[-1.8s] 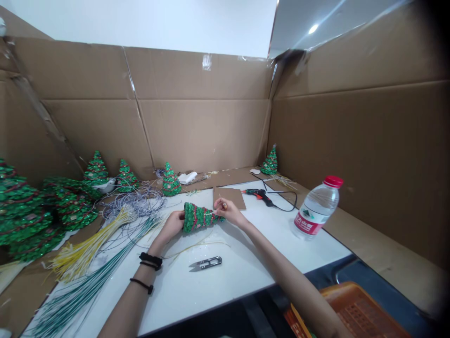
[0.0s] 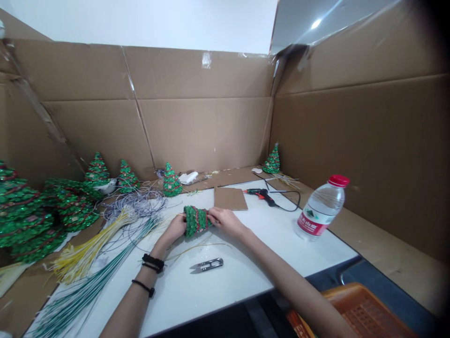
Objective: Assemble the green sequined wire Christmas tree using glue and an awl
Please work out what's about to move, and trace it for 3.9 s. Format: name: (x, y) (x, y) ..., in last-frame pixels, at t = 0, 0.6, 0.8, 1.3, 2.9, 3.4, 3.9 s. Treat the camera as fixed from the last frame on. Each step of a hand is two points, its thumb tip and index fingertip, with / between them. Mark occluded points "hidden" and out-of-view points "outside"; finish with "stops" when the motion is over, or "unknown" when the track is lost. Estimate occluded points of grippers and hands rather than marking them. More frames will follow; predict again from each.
black and orange glue gun: (261, 194) (258, 192) (259, 192) (261, 192) (223, 200) (223, 200) (241, 184)
right hand: (209, 216)/(211, 222) (259, 193)/(265, 192) (258, 196)/(267, 196) (262, 195)/(270, 195) (227, 205)/(225, 196) (228, 205)/(225, 196) (244, 191)/(246, 185)

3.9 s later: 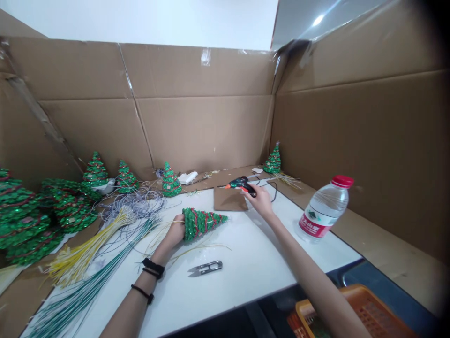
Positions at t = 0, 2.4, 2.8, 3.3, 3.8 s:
black and orange glue gun: (241, 184) (261, 194) stops
right hand: (244, 191)/(247, 185) (210, 221)/(204, 212) stops

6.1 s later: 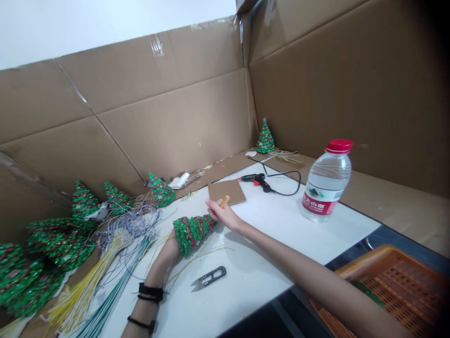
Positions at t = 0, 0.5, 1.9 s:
wooden-handled awl: (223, 204) (221, 209) (223, 228)
right hand: (205, 199)/(219, 219) (203, 204)/(217, 224) (208, 218)/(213, 238)

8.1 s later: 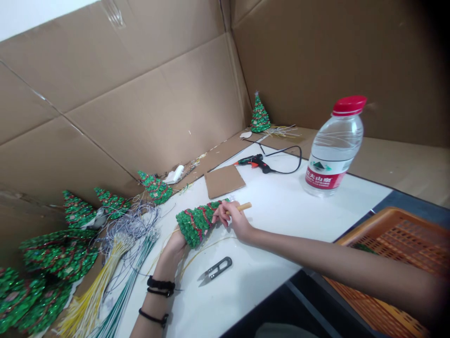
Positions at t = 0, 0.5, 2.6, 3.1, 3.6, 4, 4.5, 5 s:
green sequined wire Christmas tree: (197, 222) (197, 222) (201, 226) (201, 227) (202, 227) (193, 235) stops
wooden-handled awl: (239, 208) (240, 213) (234, 220) (234, 226) (228, 229) (226, 237) (229, 238) (231, 237)
left hand: (204, 222)/(203, 214) (203, 222)/(203, 216) (206, 222)/(211, 218) (203, 223)/(207, 221) (202, 227)/(205, 223) (185, 249)/(194, 233) (192, 237)/(201, 232) (188, 225)/(199, 229)
right hand: (221, 199)/(230, 220) (221, 204)/(232, 225) (218, 230)/(213, 220) (212, 236)/(215, 219) (208, 235)/(215, 221) (206, 239)/(209, 226) (210, 238)/(208, 229) (211, 235)/(210, 219)

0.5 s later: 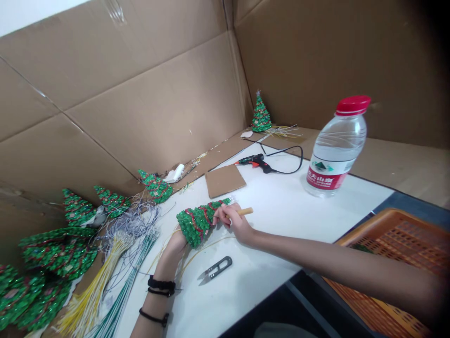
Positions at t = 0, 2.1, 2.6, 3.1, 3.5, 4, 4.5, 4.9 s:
green sequined wire Christmas tree: (198, 222) (201, 225) (201, 226) (202, 227) (194, 234) (194, 234) (194, 231) (196, 229)
wooden-handled awl: (240, 213) (235, 219) (235, 226) (228, 229) (227, 236) stops
left hand: (203, 222)/(203, 215) (206, 222)/(211, 218) (203, 222)/(207, 221) (203, 227)/(205, 222) (185, 248)/(194, 232) (192, 236)/(201, 232) (188, 224)/(199, 229) (187, 223)/(197, 229)
right hand: (221, 203)/(232, 225) (218, 230)/(213, 219) (212, 235)/(216, 219) (209, 234)/(215, 220) (206, 238)/(209, 226) (211, 237)/(208, 229) (212, 234)/(210, 219) (210, 231)/(209, 216)

